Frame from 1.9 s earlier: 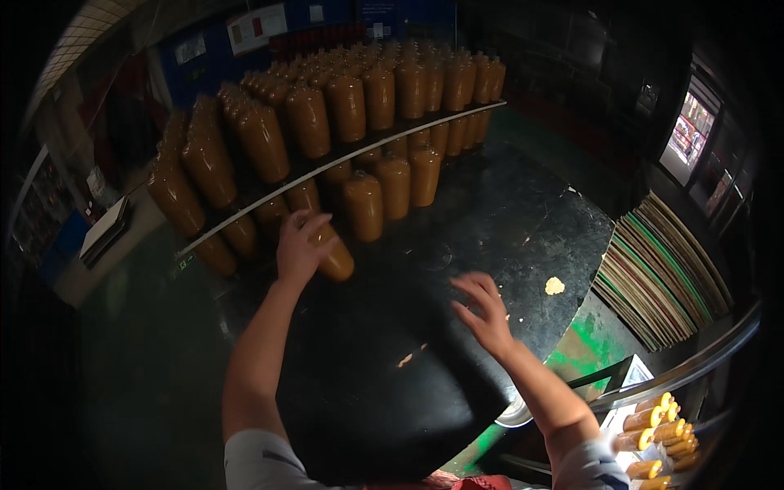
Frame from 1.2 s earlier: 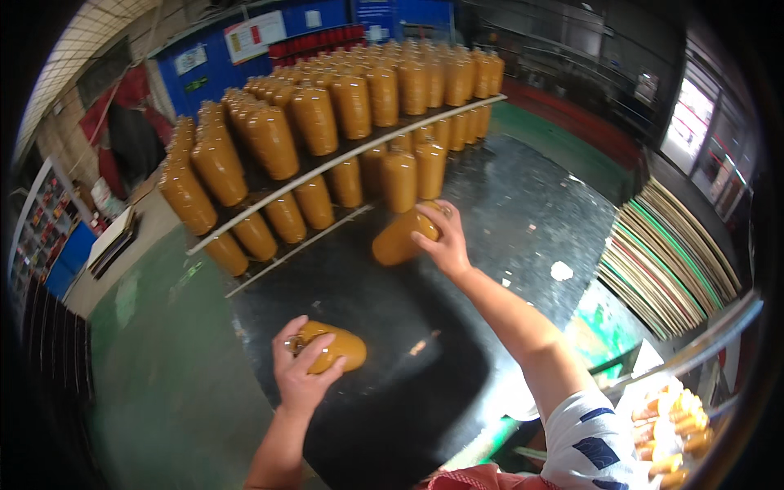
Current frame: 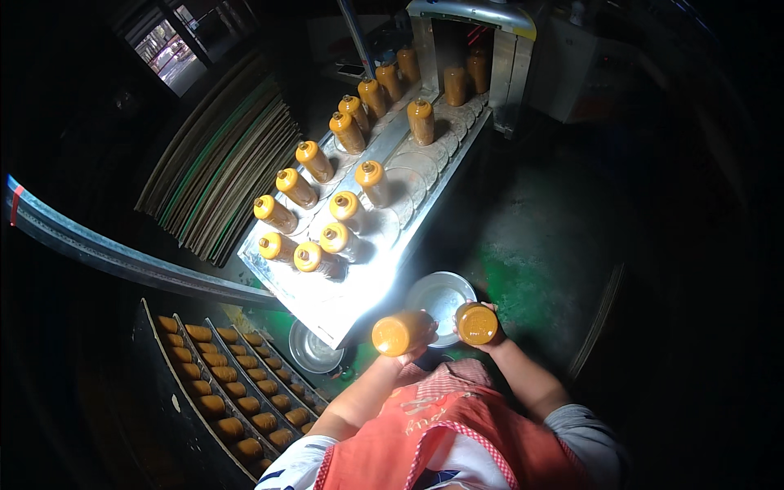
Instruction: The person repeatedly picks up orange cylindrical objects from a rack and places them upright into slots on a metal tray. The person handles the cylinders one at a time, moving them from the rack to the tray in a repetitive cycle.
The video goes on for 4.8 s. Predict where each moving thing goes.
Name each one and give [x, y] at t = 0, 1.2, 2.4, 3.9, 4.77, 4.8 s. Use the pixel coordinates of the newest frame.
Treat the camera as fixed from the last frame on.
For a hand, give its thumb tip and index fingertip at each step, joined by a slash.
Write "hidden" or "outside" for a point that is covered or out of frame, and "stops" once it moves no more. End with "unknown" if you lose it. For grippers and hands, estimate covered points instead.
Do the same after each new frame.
orange bottle: [402, 333] [282, 260] [341, 171] [354, 165] stops
orange bottle: [475, 323] [421, 123] hidden hidden hidden hidden
left hand: [408, 315]/[422, 311] [253, 225]/[285, 210] [349, 173]/[343, 160] [340, 380]/[341, 373] [185, 465]/[176, 466] [186, 466]/[176, 466]
right hand: [477, 316]/[464, 311] [414, 122]/[414, 104] [376, 193]/[378, 170] [430, 319]/[426, 312] [288, 370]/[286, 368] [277, 375]/[275, 374]

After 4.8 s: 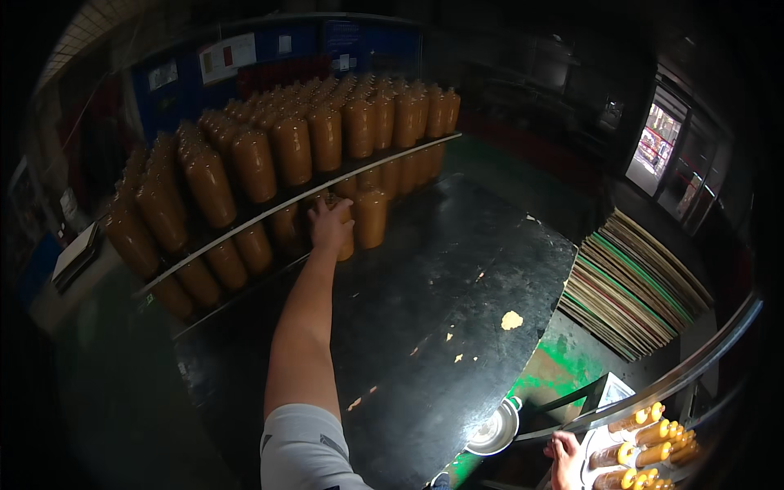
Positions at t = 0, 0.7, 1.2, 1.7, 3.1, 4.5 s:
orange bottle: [341, 233] [277, 388] [273, 376] [508, 474] [662, 426] [655, 429]
orange bottle: [371, 217] [369, 224] [422, 268] [540, 483] [683, 453] [664, 442]
left hand: [351, 227]/[346, 205] [289, 409]/[287, 385] [279, 393]/[272, 372] [509, 454]/[514, 429] [675, 397]/[671, 404] [621, 427]/[623, 423]
right hand: [552, 438]/[552, 435] [356, 210]/[358, 186] [444, 265]/[454, 242] [576, 486]/[577, 477] unknown

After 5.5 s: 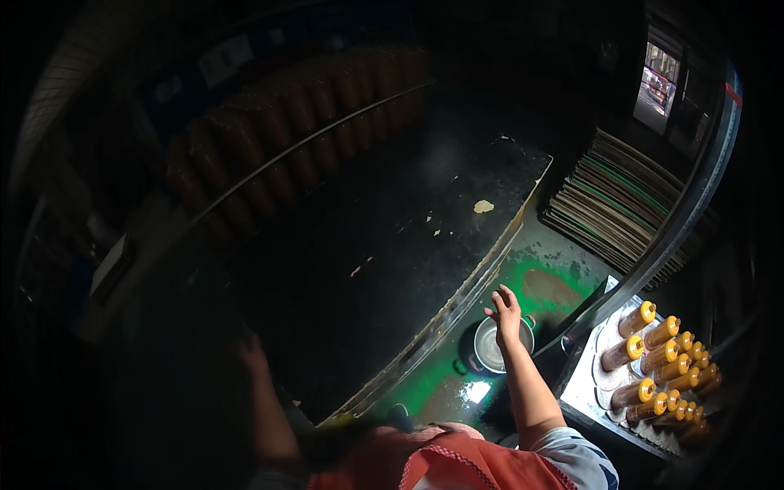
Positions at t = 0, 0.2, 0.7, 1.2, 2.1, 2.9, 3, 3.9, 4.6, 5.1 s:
large black board: [374, 251] [373, 247] [369, 236] [337, 277] hidden outside outside outside outside outside
left hand: [253, 334]/[239, 332] [256, 334]/[250, 334] [230, 339]/[234, 345] [215, 395]/[230, 389] unknown
right hand: [497, 295]/[499, 286] [491, 249]/[490, 253] [496, 229]/[490, 230] [534, 227]/[519, 230] unknown

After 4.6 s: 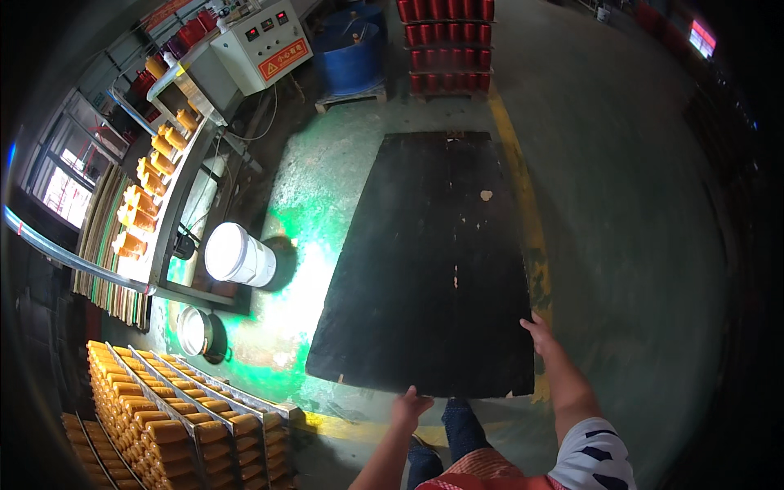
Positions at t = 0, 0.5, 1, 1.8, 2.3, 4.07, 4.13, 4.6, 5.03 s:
large black board: [431, 251] [445, 235] [421, 237] [421, 237] [421, 237] hidden hidden hidden hidden
orange bottle: hidden hidden hidden [181, 428] [186, 439] [175, 245] [175, 240] [133, 244] [101, 231]
orange bottle: hidden hidden hidden [161, 418] [164, 428] [199, 205] [197, 201] [178, 124] [189, 122]
left hand: [420, 393]/[422, 397] [445, 373]/[449, 375] [392, 416]/[394, 407] [186, 422]/[173, 417] [197, 433]/[183, 430] [176, 238]/[183, 228] [177, 235]/[182, 224] [128, 232]/[139, 227] [83, 227]/[86, 228]
right hand: [519, 322]/[525, 316] [537, 318]/[540, 316] [498, 377]/[495, 377] [198, 388]/[188, 386] [178, 437]/[169, 445] [201, 194]/[197, 211] [200, 193]/[194, 207] [181, 120]/[180, 110] [190, 127]/[187, 121]

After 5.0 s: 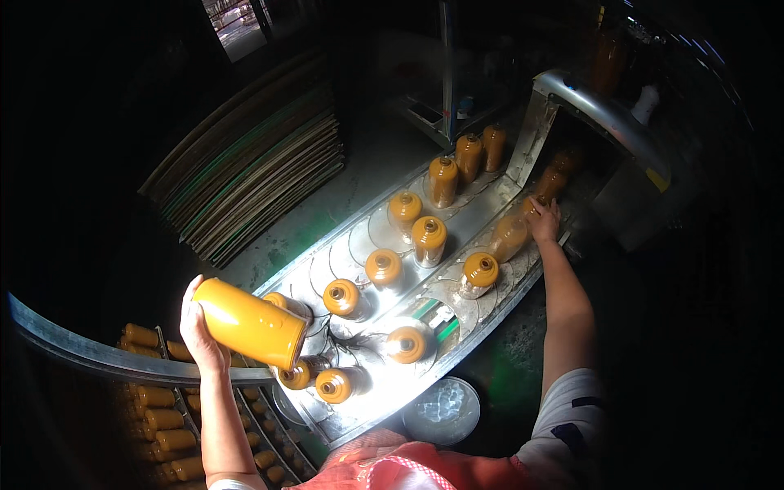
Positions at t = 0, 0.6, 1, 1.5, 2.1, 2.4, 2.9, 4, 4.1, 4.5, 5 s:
orange bottle: [429, 240] [428, 235] [429, 236] [429, 236] [429, 236] [430, 239] [394, 212] hidden hidden hidden hidden
orange bottle: [249, 323] [328, 242] [307, 261] hidden hidden hidden hidden hidden hidden hidden hidden
left hand: [193, 303]/[198, 278] [339, 248]/[337, 232] [360, 299]/[355, 272] [279, 341]/[270, 330] [355, 373]/[347, 353] [350, 382]/[343, 358] [311, 358]/[314, 348] outside outside outside outside
right hand: [529, 215]/[532, 198] [422, 235]/[432, 208] [380, 273]/[389, 245] [426, 295]/[429, 279] [450, 243]/[465, 220] [423, 221]/[432, 212] [381, 201]/[395, 186] [378, 481]/[370, 477] outside/[344, 489] outside outside

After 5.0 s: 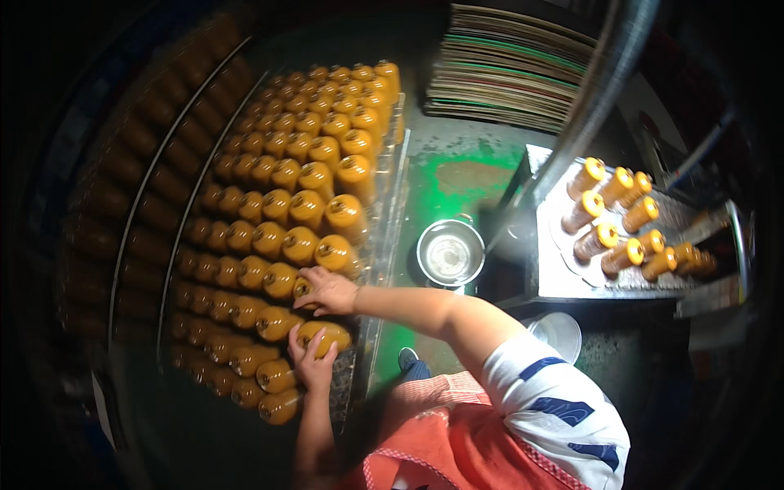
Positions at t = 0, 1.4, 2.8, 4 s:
orange bottle: [323, 339] [595, 312] [577, 156] hidden
orange bottle: [314, 290] [571, 367] [596, 163] hidden
left hand: [332, 347]/[322, 332] [591, 314]/[598, 321] [575, 172]/[581, 162] [567, 214]/[570, 199]
right hand: [319, 314]/[298, 306] [583, 360]/[581, 352] [599, 175]/[603, 159] [635, 205]/[643, 198]

